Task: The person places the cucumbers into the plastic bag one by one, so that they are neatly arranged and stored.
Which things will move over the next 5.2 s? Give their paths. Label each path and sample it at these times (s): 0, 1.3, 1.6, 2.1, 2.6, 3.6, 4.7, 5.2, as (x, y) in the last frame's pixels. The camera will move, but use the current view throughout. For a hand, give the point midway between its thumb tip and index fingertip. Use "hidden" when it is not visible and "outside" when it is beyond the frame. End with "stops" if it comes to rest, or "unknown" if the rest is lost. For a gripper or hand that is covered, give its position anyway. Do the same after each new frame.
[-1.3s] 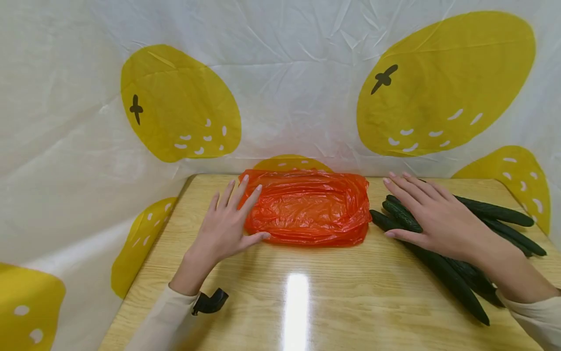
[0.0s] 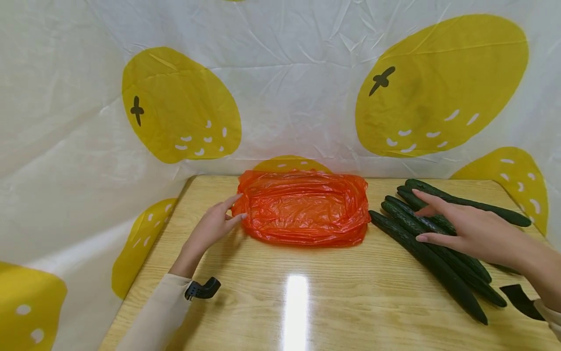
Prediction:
right hand: (423, 214) (419, 237) (420, 240) (420, 242) (419, 242) (418, 247) (418, 252) (417, 254)

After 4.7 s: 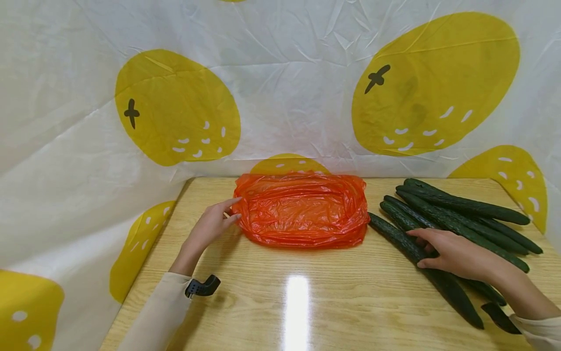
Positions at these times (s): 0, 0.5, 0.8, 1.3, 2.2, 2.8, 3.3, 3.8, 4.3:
long dark green cucumber: (430, 265) (429, 267) (429, 266) (430, 267) (429, 269) (434, 258) (432, 244) (422, 233) (408, 224)
right hand: (418, 252) (417, 253) (417, 255) (417, 256) (419, 258) (427, 251) (427, 241) (414, 230) (401, 222)

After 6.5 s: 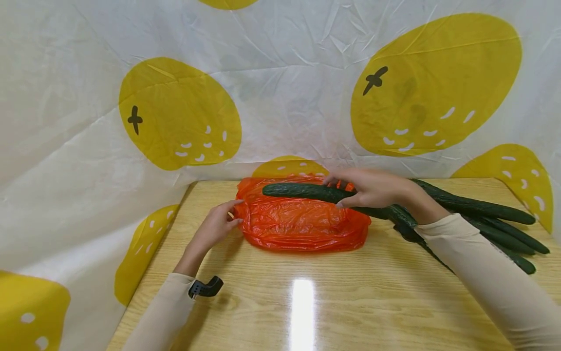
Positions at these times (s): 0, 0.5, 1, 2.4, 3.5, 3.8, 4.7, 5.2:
long dark green cucumber: (331, 195) (311, 192) (300, 195) (301, 212) (302, 217) (303, 222) (303, 229) (303, 234)
right hand: (333, 196) (321, 195) (310, 198) (311, 216) (306, 221) (308, 223) (311, 233) (317, 237)

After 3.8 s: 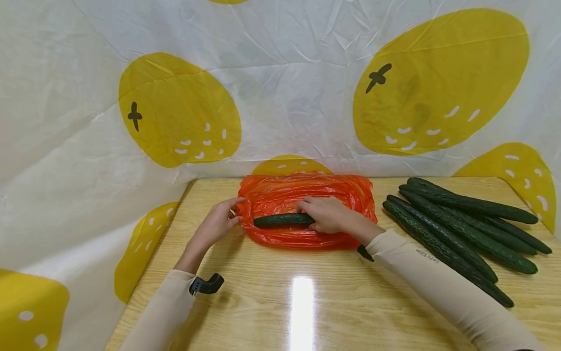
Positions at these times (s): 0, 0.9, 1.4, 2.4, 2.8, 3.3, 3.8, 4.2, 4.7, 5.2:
long dark green cucumber: (304, 220) (303, 228) stops
right hand: (309, 222) (312, 232) (318, 236) (317, 236) (320, 235) (341, 223) (375, 216) (393, 219) (408, 228) (416, 235)

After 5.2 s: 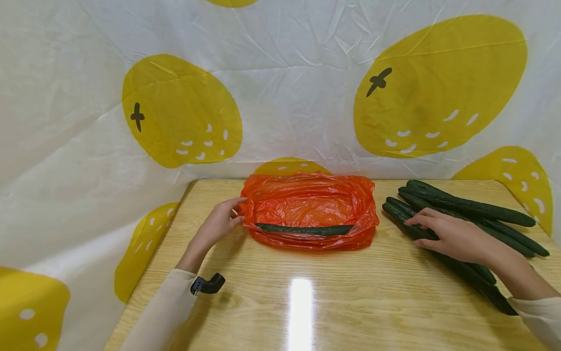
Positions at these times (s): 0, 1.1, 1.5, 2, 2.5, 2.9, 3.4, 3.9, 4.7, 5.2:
long dark green cucumber: (444, 253) (444, 253) (444, 254) (442, 255) (439, 257) (440, 258) (437, 263) (437, 266) (443, 240) (433, 228)
right hand: (415, 237) (423, 235) (427, 236) (426, 236) (423, 240) (424, 241) (419, 247) (419, 249) (430, 228) (421, 216)

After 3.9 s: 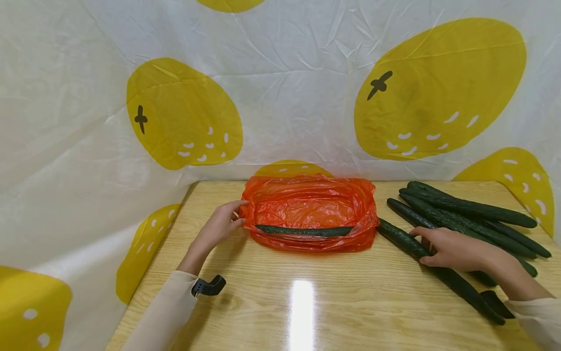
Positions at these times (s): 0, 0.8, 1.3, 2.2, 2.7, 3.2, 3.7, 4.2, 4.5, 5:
long dark green cucumber: (437, 267) (444, 241) (433, 229) (404, 207) (385, 197) (361, 190) (336, 184) (318, 186) (311, 191) (312, 204)
right hand: (419, 251) (431, 229) (421, 217) (392, 202) (375, 195) (353, 188) (336, 183) (321, 186) (314, 192) (313, 204)

